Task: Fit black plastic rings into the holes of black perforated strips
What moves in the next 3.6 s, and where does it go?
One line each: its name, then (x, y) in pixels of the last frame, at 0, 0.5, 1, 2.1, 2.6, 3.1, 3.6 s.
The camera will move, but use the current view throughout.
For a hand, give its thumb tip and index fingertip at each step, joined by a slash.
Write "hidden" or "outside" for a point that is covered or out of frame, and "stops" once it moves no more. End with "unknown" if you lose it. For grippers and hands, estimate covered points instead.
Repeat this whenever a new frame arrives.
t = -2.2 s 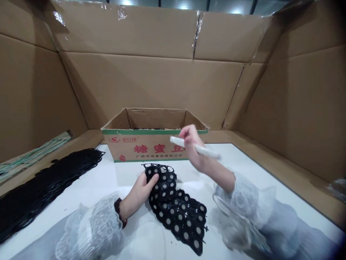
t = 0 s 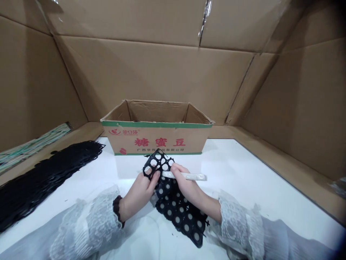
white pen-shaped tool: (185, 176) (196, 169) (183, 191) (200, 138) (182, 170) (187, 169) (186, 172)
left hand: (161, 172)/(164, 171) (159, 166)/(158, 172) (168, 181)/(172, 174) (161, 172)/(166, 174) (159, 168)/(157, 169) (158, 169)/(153, 174) (158, 168)/(154, 175)
right hand: (173, 167)/(173, 176) (180, 155)/(179, 158) (168, 174)/(163, 173) (189, 125)/(190, 121) (171, 162)/(169, 172) (177, 160)/(175, 172) (174, 163)/(176, 174)

